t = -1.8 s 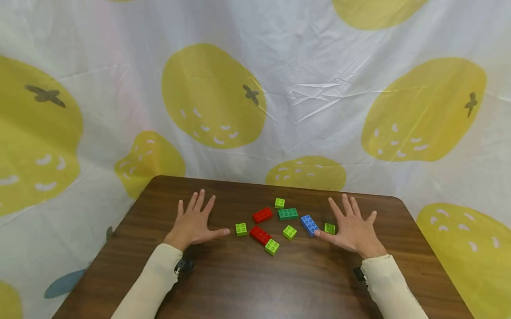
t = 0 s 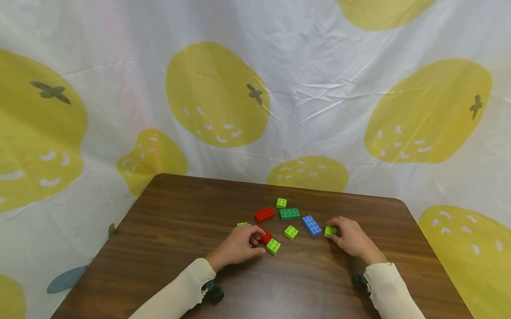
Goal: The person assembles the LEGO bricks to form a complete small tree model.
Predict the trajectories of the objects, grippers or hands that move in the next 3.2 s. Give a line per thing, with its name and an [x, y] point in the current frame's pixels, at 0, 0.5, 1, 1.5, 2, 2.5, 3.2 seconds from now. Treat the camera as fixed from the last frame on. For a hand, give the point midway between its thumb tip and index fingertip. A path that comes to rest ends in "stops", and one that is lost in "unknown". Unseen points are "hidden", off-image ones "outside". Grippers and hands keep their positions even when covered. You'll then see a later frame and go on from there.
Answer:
lime green square brick: [273, 246] [273, 246] [275, 252] [275, 254] [275, 258] stops
lime green square brick: [331, 231] [321, 231] [304, 237] [288, 244] [278, 251] stops
left hand: [267, 239] [275, 242] [277, 248] stops
right hand: [326, 225] [318, 226] [301, 231] [287, 239] [278, 247] stops

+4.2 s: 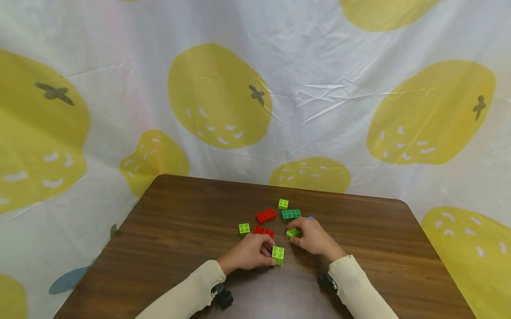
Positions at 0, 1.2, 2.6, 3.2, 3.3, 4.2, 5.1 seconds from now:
lime green square brick: [293, 233] [283, 244] [279, 250] stops
left hand: [277, 252] [277, 251] [278, 252] [278, 251] [277, 251] [270, 228] [270, 225]
right hand: [289, 230] [282, 240] [278, 248] [278, 251] [278, 250] [280, 245] [279, 246]

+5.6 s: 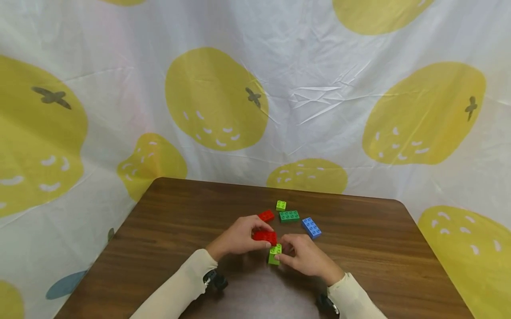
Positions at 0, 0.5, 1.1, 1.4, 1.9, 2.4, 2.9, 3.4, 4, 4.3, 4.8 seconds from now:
blue rectangular brick: [311, 228] [311, 228] [311, 228] [311, 228] [311, 228] [311, 228] [311, 228] [311, 226] [309, 226] [301, 232] [290, 248]
right hand: [278, 248] [278, 249] [277, 249] [277, 249] [277, 249] [286, 231] [302, 215] [308, 221] [304, 222] [295, 226] [284, 241]

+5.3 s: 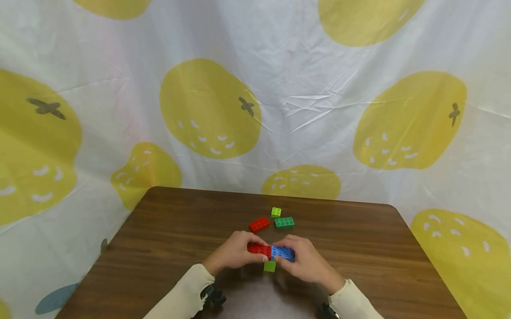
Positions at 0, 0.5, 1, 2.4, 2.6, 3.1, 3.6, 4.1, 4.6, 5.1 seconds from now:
red rectangular brick: [259, 224] [259, 224] [259, 224] [260, 223] [260, 223] [259, 225] [259, 227] [262, 233] [264, 244] [265, 247]
left hand: [270, 248] [270, 248] [271, 248] [264, 223] [264, 222] [262, 222] [263, 224] [265, 230] [267, 241] [269, 244]

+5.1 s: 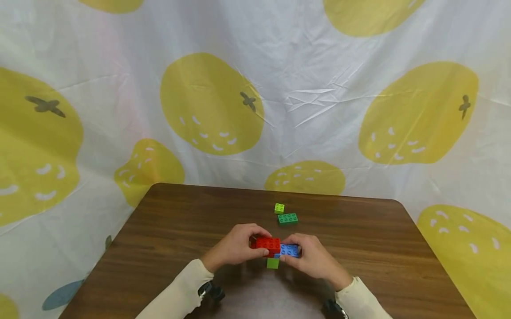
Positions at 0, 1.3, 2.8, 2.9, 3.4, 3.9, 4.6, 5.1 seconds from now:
lime green square brick: [279, 208] [279, 208] [279, 208] [279, 208] [278, 209] [277, 210] [278, 211] [283, 225]
right hand: [281, 247] [281, 248] [283, 205] [282, 203] [279, 205] [278, 206] [277, 207] [281, 222]

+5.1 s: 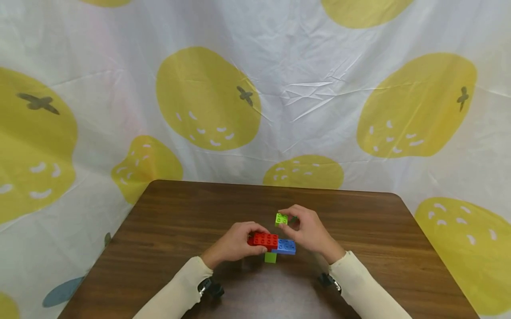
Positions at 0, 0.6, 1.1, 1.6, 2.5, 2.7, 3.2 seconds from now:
lime green square brick: [281, 220] [284, 234] [284, 240] stops
left hand: [270, 238] [270, 238] [270, 238] [271, 238] [269, 216] [271, 210] [280, 208]
right hand: [280, 217] [282, 231] [281, 238] stops

